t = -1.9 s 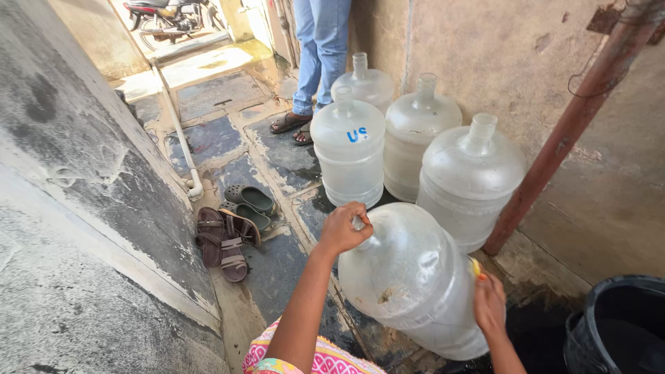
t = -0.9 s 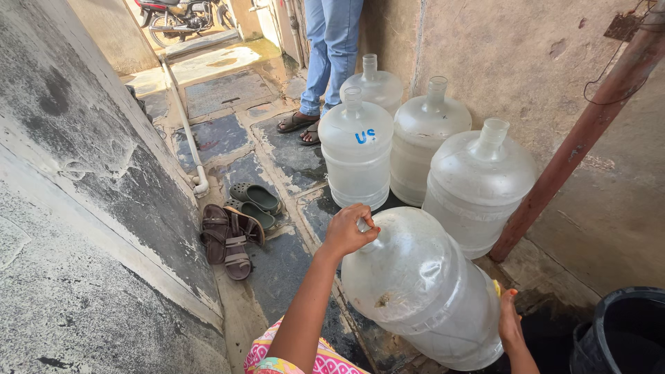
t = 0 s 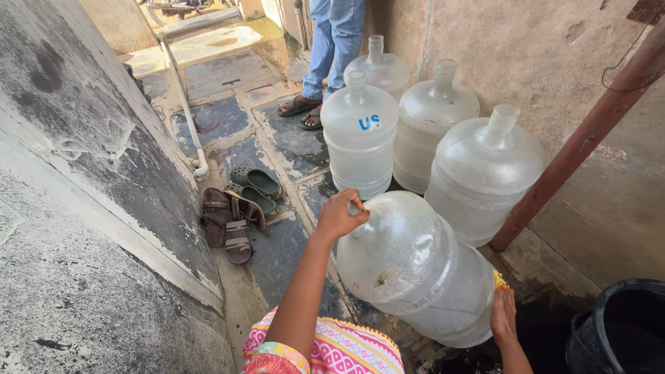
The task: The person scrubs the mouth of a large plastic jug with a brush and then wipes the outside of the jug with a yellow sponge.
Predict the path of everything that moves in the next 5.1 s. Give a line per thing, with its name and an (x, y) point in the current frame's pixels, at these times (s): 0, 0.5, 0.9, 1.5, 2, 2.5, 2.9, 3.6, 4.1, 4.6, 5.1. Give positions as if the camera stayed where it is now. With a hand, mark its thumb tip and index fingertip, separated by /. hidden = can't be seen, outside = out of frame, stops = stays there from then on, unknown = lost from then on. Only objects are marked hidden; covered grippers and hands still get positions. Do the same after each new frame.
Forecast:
large clear plastic water jug: (416, 266) (413, 258) (418, 256) (423, 261) (421, 249) (417, 251) (417, 249) (418, 265) (416, 264) stops
yellow sponge: (499, 279) (501, 287) (502, 293) (467, 254) (443, 240) (500, 280) (470, 262) (472, 264) (474, 266) (503, 288) (495, 280)
left hand: (367, 214)/(356, 209) (358, 214)/(348, 210) (359, 212)/(351, 209) (365, 218)/(356, 214) (368, 205)/(359, 201) (363, 209)/(353, 205) (357, 206)/(348, 203) (353, 212)/(343, 208) (359, 213)/(350, 211) stops
right hand: (502, 278)/(504, 276) (527, 313)/(483, 310) (527, 290)/(499, 284) (469, 264)/(469, 260) (443, 284)/(446, 242) (493, 286)/(500, 278) (449, 283)/(472, 261) (534, 306)/(493, 300) (482, 275)/(478, 264) (499, 287)/(511, 284) (500, 280)/(500, 281)

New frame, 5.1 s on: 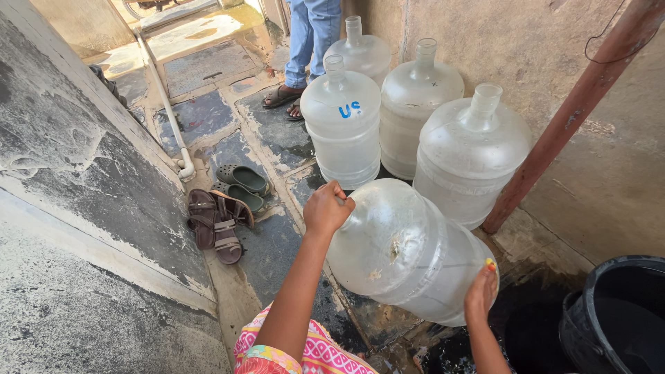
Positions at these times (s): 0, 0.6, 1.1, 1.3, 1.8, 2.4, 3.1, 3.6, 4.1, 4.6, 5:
large clear plastic water jug: (406, 250) (407, 243) (415, 243) (416, 243) (427, 248) (428, 263) (450, 292) (435, 265) (425, 265) (427, 263) (431, 268)
yellow sponge: (489, 265) (482, 264) (436, 243) (462, 250) (394, 261) (435, 210) (468, 238) (432, 266) (465, 242) (481, 240) (483, 239)
left hand: (349, 202)/(340, 202) (362, 206)/(346, 197) (368, 207)/(352, 197) (368, 209)/(352, 198) (389, 207)/(373, 197) (400, 210)/(390, 207) (450, 269)/(439, 252) (408, 223)/(397, 222) (417, 235)/(404, 221) stops
right hand: (493, 265)/(495, 265) (479, 267)/(491, 258) (420, 283)/(441, 236) (455, 270)/(467, 238) (359, 319)/(374, 261) (409, 237)/(420, 201) (437, 299)/(446, 239) (406, 326)/(419, 258) (437, 293)/(457, 231) (454, 280)/(487, 224) (454, 279)/(489, 224)

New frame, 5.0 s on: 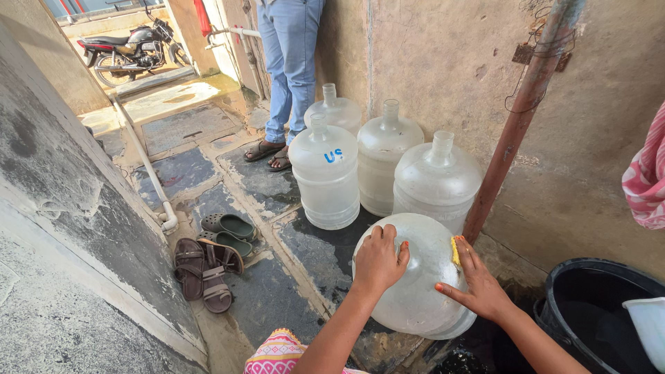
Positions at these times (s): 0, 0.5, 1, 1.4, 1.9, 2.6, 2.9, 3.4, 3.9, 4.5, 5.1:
large clear plastic water jug: (418, 275) (411, 275) (409, 273) (408, 271) (416, 265) (404, 267) (405, 269) (406, 270) (409, 269) (407, 276) (403, 274)
yellow sponge: (455, 250) (441, 253) (416, 267) (434, 253) (413, 281) (419, 262) (461, 296) (454, 278) (480, 324) (477, 288) (443, 268)
left hand: (405, 245)/(390, 241) (391, 243)/(379, 238) (389, 243)/(378, 235) (389, 241)/(378, 234) (392, 239)/(382, 230) (363, 241)/(354, 235) (355, 243)/(348, 236) (355, 241)/(348, 237) (351, 235)/(345, 231) (349, 237)/(337, 231) (352, 238)/(337, 232)
right hand: (437, 287)/(458, 238) (427, 290)/(431, 245) (397, 322)/(399, 266) (420, 288)/(419, 249) (399, 326)/(398, 280) (429, 293)/(429, 257) (448, 295)/(466, 285) (456, 285)/(459, 267) (505, 315)/(465, 311) (487, 286)/(478, 290) (443, 275)/(451, 262)

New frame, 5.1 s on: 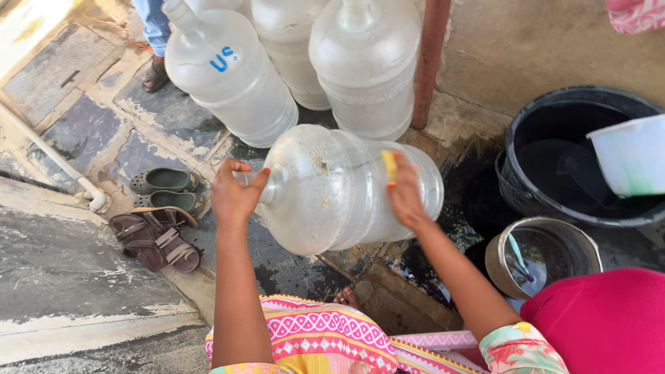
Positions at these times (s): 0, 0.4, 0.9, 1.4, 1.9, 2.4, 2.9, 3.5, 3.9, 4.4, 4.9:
large clear plastic water jug: (343, 191) (343, 192) (340, 191) (334, 194) (335, 199) (332, 200) (333, 196) (331, 195) (327, 189) stops
yellow sponge: (389, 164) (359, 153) (336, 208) (303, 175) (306, 150) (338, 187) (323, 204) (396, 169) (362, 164) (357, 168) (432, 179)
left hand: (266, 174)/(245, 171) (279, 184)/(244, 163) (285, 176)/(251, 163) (275, 161)/(257, 158) (275, 159)/(259, 159) (276, 164)/(259, 161) (272, 164)/(255, 163) (255, 167)/(240, 167) (251, 168)/(236, 168) (244, 174)/(230, 173) (237, 175)/(228, 173)
right hand: (388, 176)/(398, 151) (384, 165)/(359, 141) (315, 261)/(316, 212) (283, 251)/(288, 181) (280, 223)/(287, 155) (321, 240)/(318, 190) (305, 269)/(301, 211) (400, 179)/(400, 156) (356, 206)/(366, 156) (365, 203)/(361, 159) (428, 182)/(433, 176)

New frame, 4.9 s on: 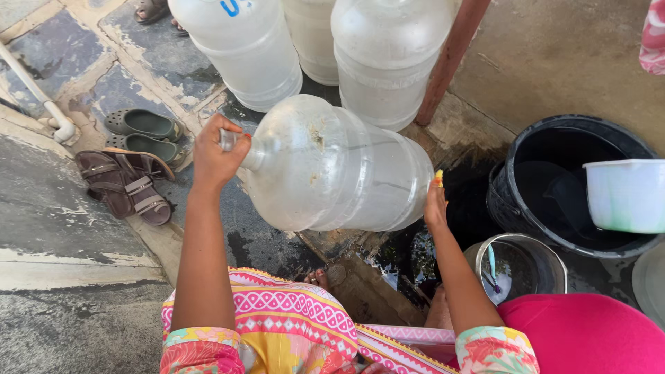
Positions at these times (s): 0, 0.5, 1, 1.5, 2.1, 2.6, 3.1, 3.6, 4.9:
large clear plastic water jug: (332, 168) (335, 170) (340, 172) (337, 175) (344, 179) (345, 179) (346, 174) (335, 170) (333, 162)
yellow sponge: (439, 178) (436, 197) (378, 160) (415, 167) (369, 146) (335, 167) (321, 198) (402, 178) (438, 169)
left hand: (245, 138)/(236, 133) (241, 135)/(230, 135) (250, 137)/(233, 137) (252, 133)/(242, 128) (293, 148)/(269, 135) (305, 142)/(281, 135) (308, 137)/(287, 130) (285, 136)/(266, 126) (250, 145)/(241, 136)
right hand: (435, 180)/(439, 175) (468, 194)/(426, 190) (384, 188)/(383, 148) (404, 176)/(420, 153) (364, 158)/(372, 120) (318, 231)/(327, 171) (306, 261)/(307, 200) (382, 212)/(408, 163) (440, 174)/(431, 169)

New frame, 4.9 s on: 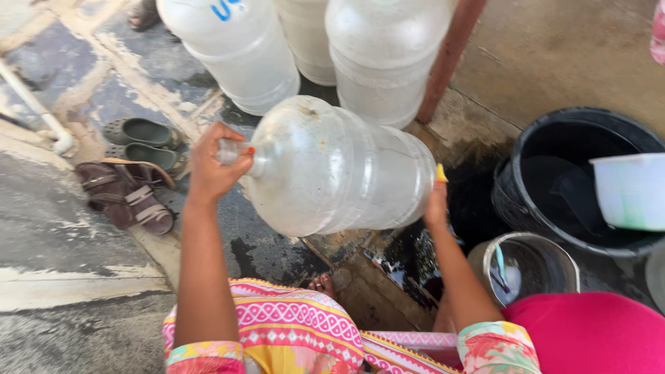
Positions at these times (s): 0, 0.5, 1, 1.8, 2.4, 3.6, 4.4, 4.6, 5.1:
large clear plastic water jug: (335, 169) (333, 194) (335, 192) (329, 221) (342, 222) (349, 204) (351, 229) (347, 227) (342, 231)
yellow sponge: (441, 173) (438, 193) (370, 161) (376, 163) (326, 206) (364, 185) (380, 165) (370, 182) (373, 184)
left hand: (248, 153)/(239, 143) (248, 143)/(231, 142) (245, 141)/(220, 136) (273, 181)/(244, 153) (290, 188)/(277, 161) (328, 179)/(313, 162) (304, 187)/(294, 168) (300, 186)/(285, 173) (300, 183)/(290, 174)
right hand: (443, 179)/(433, 173) (467, 181)/(426, 186) (381, 199)/(377, 151) (390, 181)/(384, 146) (325, 285)/(308, 215) (353, 254)/(348, 192) (364, 222)/(378, 150) (354, 242)/(355, 175) (355, 245)/(361, 180)

